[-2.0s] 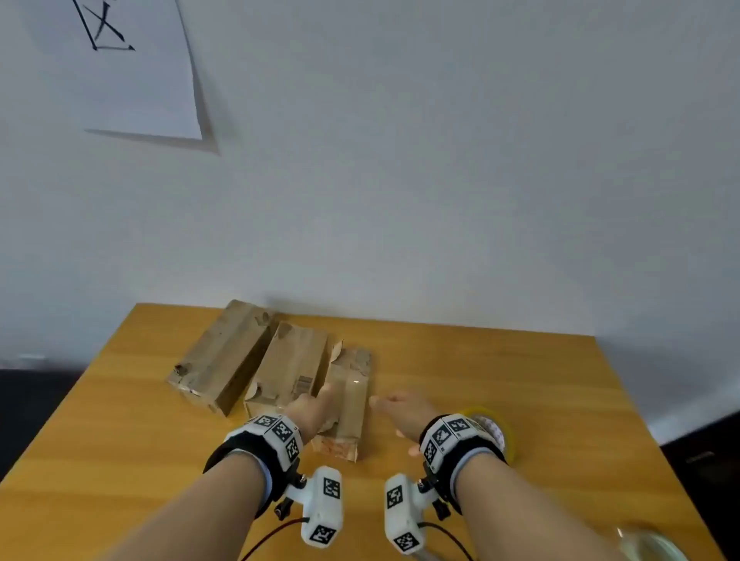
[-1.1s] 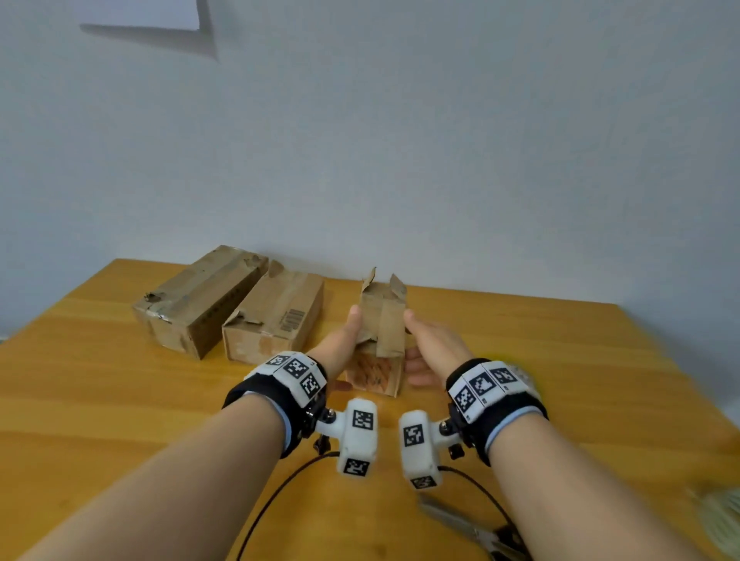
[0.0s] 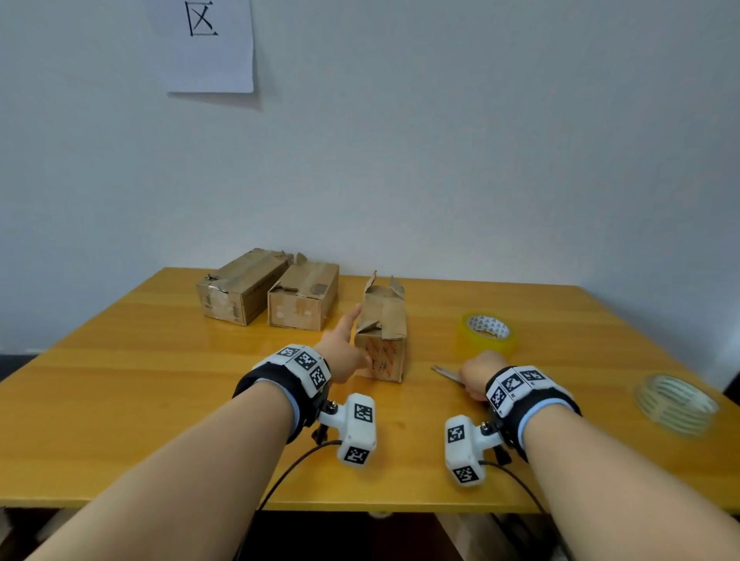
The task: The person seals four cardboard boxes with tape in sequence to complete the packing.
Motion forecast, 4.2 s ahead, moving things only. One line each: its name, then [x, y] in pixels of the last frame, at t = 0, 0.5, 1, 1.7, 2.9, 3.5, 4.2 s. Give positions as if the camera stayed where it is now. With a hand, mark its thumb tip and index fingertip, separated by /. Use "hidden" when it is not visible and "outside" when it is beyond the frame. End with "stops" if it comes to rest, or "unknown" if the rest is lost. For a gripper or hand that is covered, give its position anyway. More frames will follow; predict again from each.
small narrow cardboard box: [383, 329] [387, 309] [388, 302] [386, 299] stops
black-handled scissors: [457, 377] [441, 356] stops
left hand: [367, 363]/[361, 304] [378, 322]/[381, 295] [381, 303]/[381, 298] [372, 300]/[380, 295] [375, 291]/[381, 293] [384, 303]/[380, 294] [384, 304]/[382, 295]
right hand: [464, 377]/[465, 378] [402, 296]/[399, 302] [378, 286]/[386, 295] [383, 309]/[390, 288] [387, 292]/[396, 287] [386, 305]/[392, 291] [394, 303]/[391, 292]

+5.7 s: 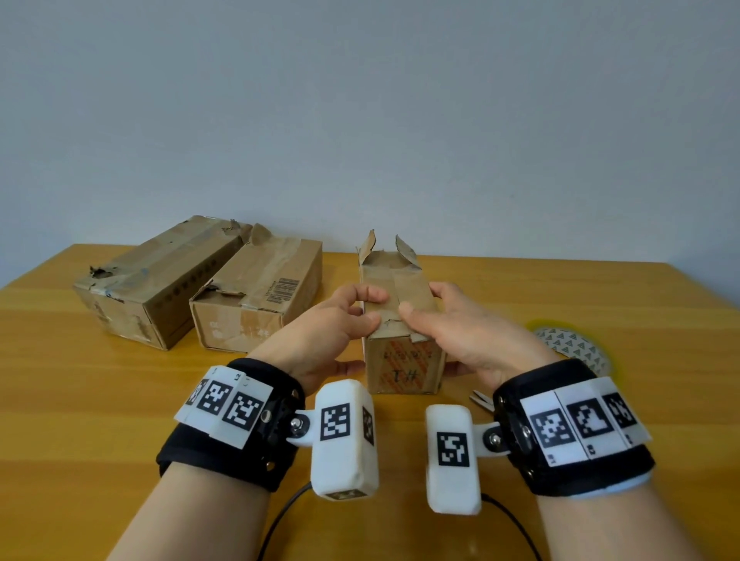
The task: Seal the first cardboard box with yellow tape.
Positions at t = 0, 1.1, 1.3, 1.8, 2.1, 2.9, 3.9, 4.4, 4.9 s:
yellow tape roll: [571, 352] [554, 334] [530, 272] [461, 257] [461, 253] [439, 232] [488, 205] [486, 218] [483, 208]
left hand: [377, 317]/[390, 299] [367, 317]/[387, 271] [375, 296]/[397, 243] [417, 262]/[421, 209] [402, 252]/[414, 214] [364, 204]/[370, 195] [361, 208]/[359, 223] [353, 206]/[353, 215] [349, 236]/[343, 244]
right hand: [396, 301]/[415, 287] [552, 320]/[551, 295] [537, 268]/[550, 236] [463, 266]/[469, 237] [465, 267]/[469, 239] [441, 239]/[439, 163] [512, 228]/[517, 165] [497, 192]/[507, 186] [481, 220]/[487, 193]

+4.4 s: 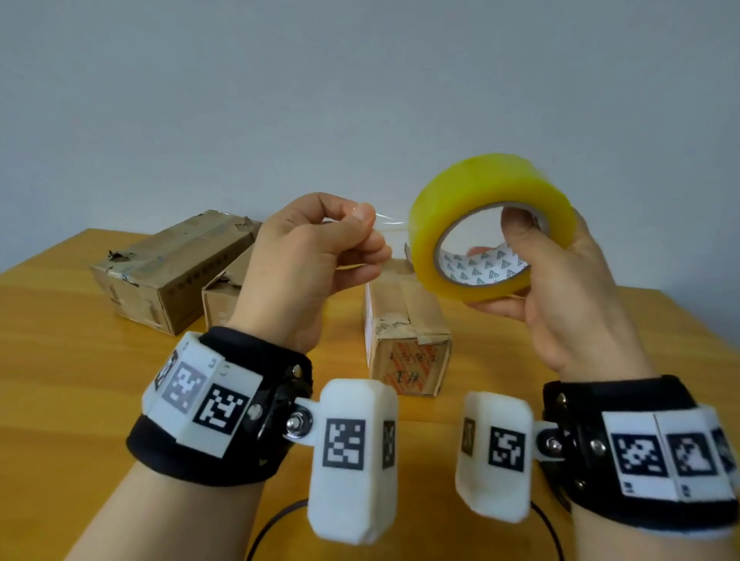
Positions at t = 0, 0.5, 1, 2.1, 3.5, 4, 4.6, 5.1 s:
yellow tape roll: [490, 229] [485, 221] [493, 242] [493, 267] [495, 275] [501, 291] stops
left hand: [368, 211]/[368, 219] [362, 238]/[356, 245] [336, 294]/[334, 304] [358, 310]/[359, 331] [357, 316]/[360, 333] [371, 321]/[373, 338] [368, 315]/[367, 335] [369, 321]/[372, 321]
right hand: [502, 208]/[511, 203] [485, 233]/[492, 209] [501, 243]/[505, 235] [502, 254]/[509, 260] [500, 263]/[512, 264] [495, 293]/[507, 287] [493, 303]/[501, 293] [495, 304]/[505, 297]

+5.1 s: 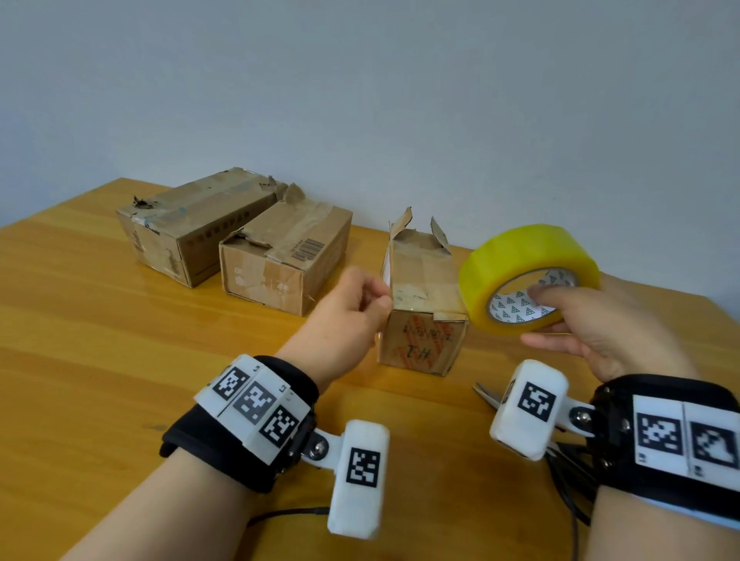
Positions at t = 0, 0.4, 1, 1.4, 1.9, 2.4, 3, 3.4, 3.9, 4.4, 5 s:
small narrow cardboard box: [422, 301] [415, 293] [409, 285] [406, 281] [409, 280] [417, 280] [432, 269] stops
yellow tape roll: [528, 279] [507, 278] [492, 274] [484, 268] [484, 269] [503, 284] [501, 295] [502, 305] [496, 316] [494, 340] [496, 345]
left hand: [383, 292]/[386, 293] [432, 332]/[397, 267] [418, 344]/[407, 251] [403, 332]/[411, 255] [412, 330]/[412, 247] [407, 331]/[413, 257] [449, 338]/[435, 238] [438, 338]/[437, 261] [435, 340]/[453, 261] [431, 328]/[454, 263] [422, 326]/[464, 284]
right hand: [520, 290]/[532, 283] [505, 290]/[509, 277] [492, 289]/[504, 275] [484, 287]/[497, 272] [489, 293]/[498, 274] [509, 306]/[518, 282] [507, 315]/[515, 288] [508, 335]/[518, 315] [501, 339]/[508, 304] [485, 298]/[477, 291] [483, 306]/[479, 300]

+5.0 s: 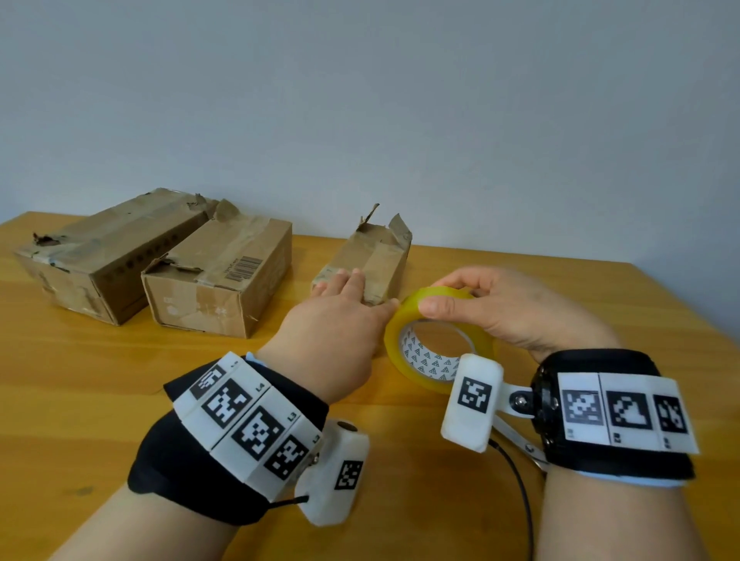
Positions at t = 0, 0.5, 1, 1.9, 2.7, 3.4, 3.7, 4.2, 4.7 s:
small narrow cardboard box: [368, 275] [378, 279] [368, 276] [376, 277] [359, 267] [391, 291] [391, 302] [397, 306] [401, 307]
yellow tape roll: [438, 340] [438, 336] [436, 335] [438, 336] [430, 281] [484, 315] [476, 310] [469, 317] [473, 325]
left hand: [369, 330]/[405, 283] [383, 317]/[389, 217] [361, 327]/[363, 265] [382, 347]/[365, 267] [365, 295]/[342, 256] [385, 293]/[368, 302] [384, 306]/[362, 308] [377, 300]/[374, 247] [384, 301]/[381, 263]
right hand: [418, 305]/[419, 297] [412, 323]/[416, 299] [411, 319]/[416, 299] [424, 352]/[424, 304] [434, 299]/[438, 242] [446, 295]/[447, 261] [435, 293]/[443, 249] [429, 295]/[440, 258] [428, 288]/[442, 260]

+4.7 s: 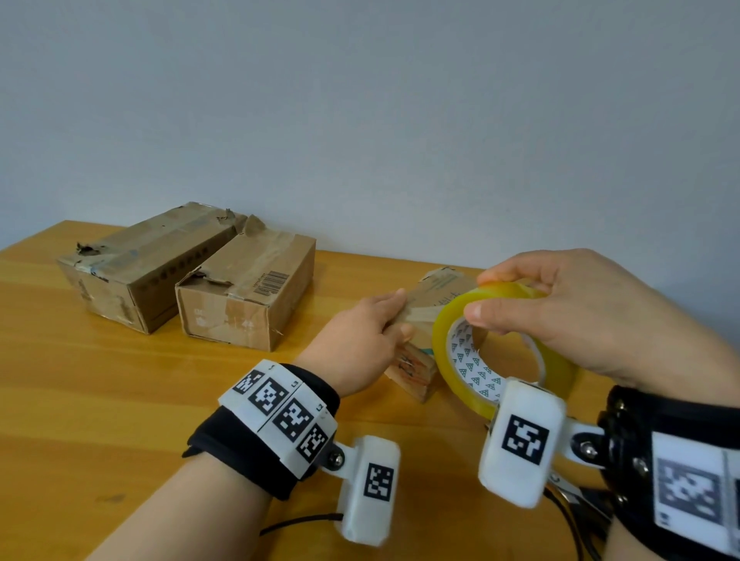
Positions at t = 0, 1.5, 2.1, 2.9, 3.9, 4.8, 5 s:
small narrow cardboard box: [425, 327] [421, 346] [417, 373] [523, 527] [658, 545] stops
yellow tape roll: [504, 350] [496, 312] [505, 303] [514, 311] [516, 311] [506, 301] [493, 292]
black-handled scissors: [560, 484] [560, 484] [560, 484] [603, 494] [623, 440] [563, 420] [553, 419]
left hand: [410, 320]/[407, 283] [403, 295]/[412, 283] [421, 321]/[429, 301] [448, 349]/[431, 330] [445, 360]/[481, 312] [488, 322]/[483, 306] [479, 310]/[479, 296]
right hand: [459, 311]/[471, 283] [509, 298]/[514, 255] [554, 325]/[560, 289] [618, 513]/[604, 488] [594, 465]/[592, 426] [535, 440]/[542, 408] [532, 441]/[539, 409]

